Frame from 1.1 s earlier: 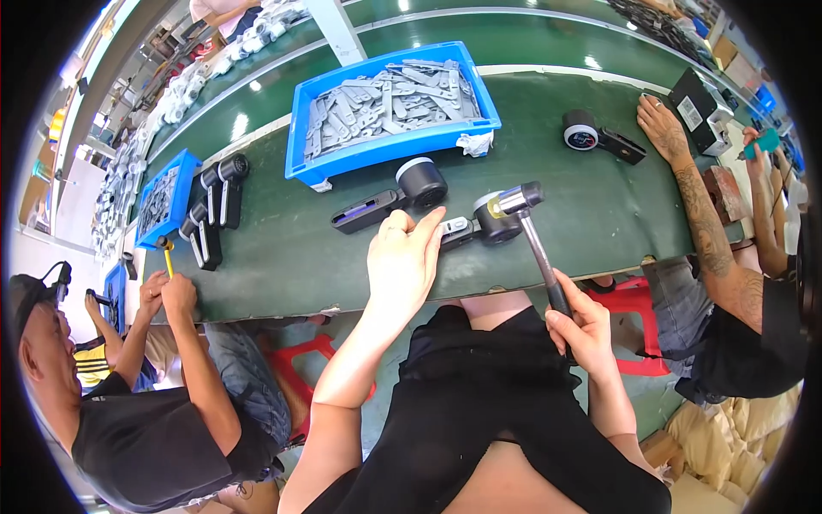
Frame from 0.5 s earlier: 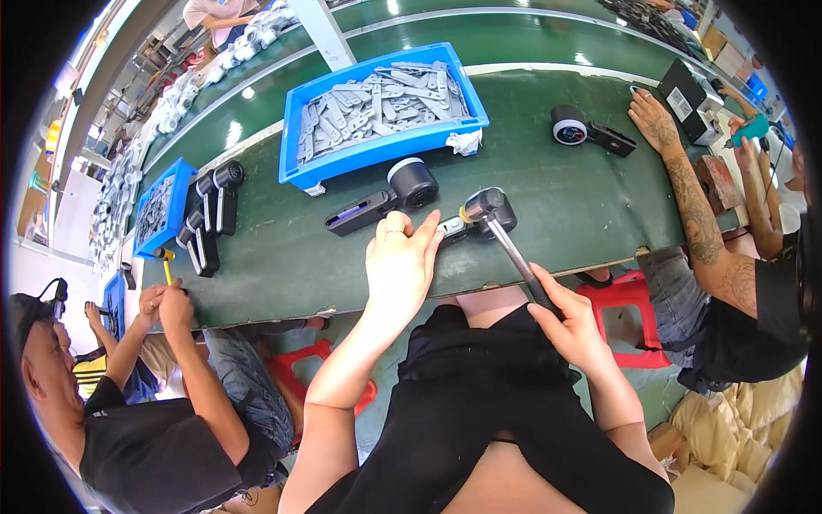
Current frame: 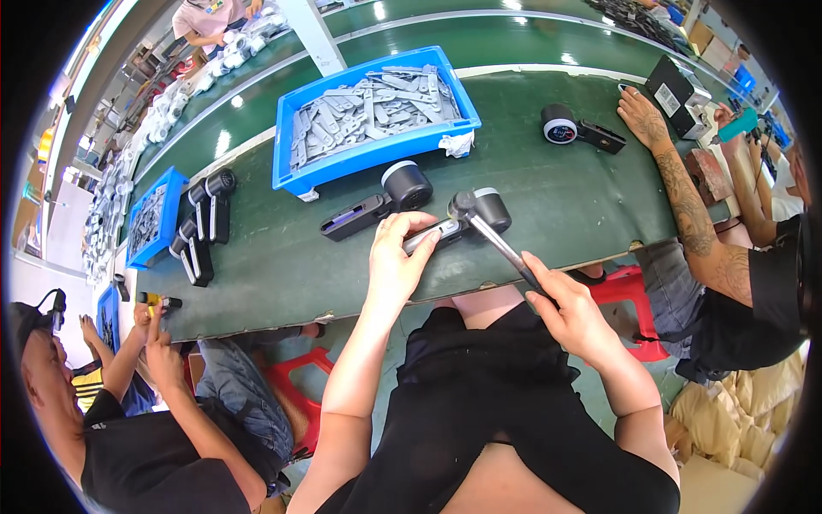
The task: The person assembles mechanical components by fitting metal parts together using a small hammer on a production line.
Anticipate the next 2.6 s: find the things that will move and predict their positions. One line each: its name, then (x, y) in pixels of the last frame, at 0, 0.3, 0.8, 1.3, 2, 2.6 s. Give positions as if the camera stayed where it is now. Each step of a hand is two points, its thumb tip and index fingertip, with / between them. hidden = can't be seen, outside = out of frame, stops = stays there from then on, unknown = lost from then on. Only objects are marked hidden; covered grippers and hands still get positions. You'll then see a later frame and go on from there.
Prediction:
small hammer with metal shaft: (501, 244) (505, 231) (499, 234) (500, 231) (484, 245) (478, 257)
left hand: (436, 235)/(433, 223) (435, 237)/(431, 231) (437, 236)/(436, 229) (437, 236)/(436, 229) (419, 262)/(404, 242) (421, 259)/(409, 243)
right hand: (535, 296)/(528, 252) (543, 288)/(535, 243) (542, 285)/(534, 240) (543, 287)/(530, 244) (525, 298)/(515, 252) (518, 310)/(502, 265)

